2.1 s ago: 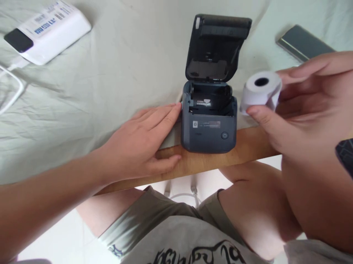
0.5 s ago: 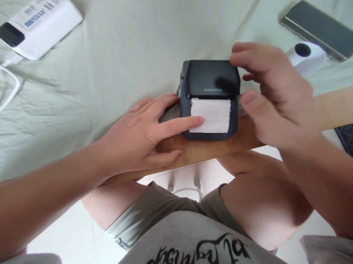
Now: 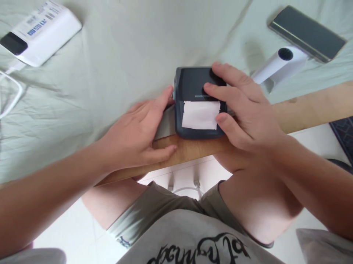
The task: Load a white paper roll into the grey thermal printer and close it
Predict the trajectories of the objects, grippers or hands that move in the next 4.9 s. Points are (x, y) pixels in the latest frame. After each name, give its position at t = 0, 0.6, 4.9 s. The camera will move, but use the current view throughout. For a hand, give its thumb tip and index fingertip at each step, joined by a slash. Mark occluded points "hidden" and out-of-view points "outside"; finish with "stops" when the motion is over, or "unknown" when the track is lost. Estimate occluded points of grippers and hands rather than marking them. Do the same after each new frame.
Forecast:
left hand: (172, 140)/(176, 86) (171, 136)/(174, 87) (165, 105)/(137, 127)
right hand: (212, 119)/(196, 91) (219, 109)/(202, 69) unknown

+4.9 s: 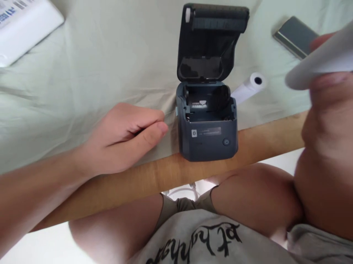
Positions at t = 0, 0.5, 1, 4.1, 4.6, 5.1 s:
thin white paper roll with wide black core: hidden (211, 90) (189, 132) (218, 122) stops
left hand: (167, 122)/(134, 146) (167, 125)/(138, 147) (173, 148)/(178, 138) (182, 170)/(185, 106) (176, 157)/(184, 104) (181, 159)/(187, 106)

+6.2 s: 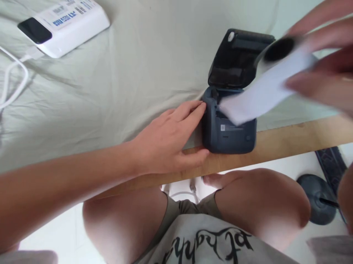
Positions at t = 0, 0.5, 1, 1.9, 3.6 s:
white paper roll with narrow core: (269, 93) (269, 93) (269, 93) (269, 104) (234, 131)
thin white paper roll with wide black core: hidden hidden (289, 84) (267, 82) (267, 82)
left hand: (203, 146)/(206, 107) (198, 144)/(207, 106) (194, 139)/(207, 106) (194, 139)/(207, 105) (188, 142)/(223, 139)

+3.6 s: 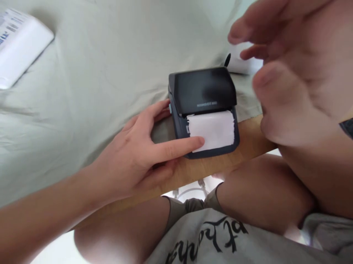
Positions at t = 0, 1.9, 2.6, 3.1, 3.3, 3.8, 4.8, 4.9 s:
white paper roll with narrow core: (211, 131) (216, 122) (207, 101) outside (347, 10) (320, 32) stops
thin white paper roll with wide black core: (243, 60) (243, 60) (243, 60) (243, 60) (243, 60) (243, 60) (239, 79) (229, 78)
left hand: (165, 151)/(200, 141) (189, 158)/(185, 105) (175, 153)/(179, 99) (175, 150)/(179, 100) (172, 152)/(179, 100) (171, 152)/(176, 100) (175, 154)/(177, 99) (174, 153)/(176, 99)

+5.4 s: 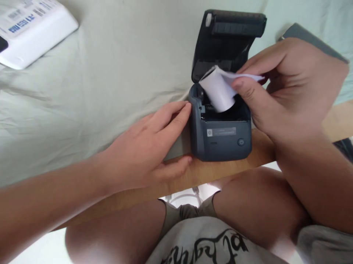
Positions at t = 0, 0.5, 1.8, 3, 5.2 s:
thin white paper roll with wide black core: (220, 89) (219, 90) hidden (223, 123) (230, 132)
left hand: (186, 157)/(198, 105) (186, 158)/(199, 105) (185, 155)/(198, 105) (183, 158)/(218, 141) (188, 158)/(202, 100)
right hand: (227, 75)/(225, 88) (210, 104)/(230, 97) unknown

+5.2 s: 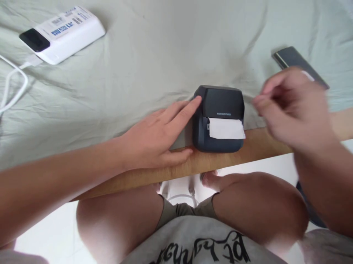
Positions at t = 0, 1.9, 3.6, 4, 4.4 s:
white paper roll with narrow core: (308, 76) hidden (268, 86) (223, 98) (223, 100)
thin white paper roll with wide black core: (226, 128) (314, 60) hidden hidden hidden
left hand: (189, 150)/(204, 101) (186, 149)/(196, 103) (184, 149)/(198, 102) (186, 151)/(199, 102) (186, 151)/(200, 105)
right hand: (247, 96)/(252, 91) (275, 62)/(264, 62) (264, 89)/(259, 56) (229, 95)/(222, 94) (230, 98)/(221, 95)

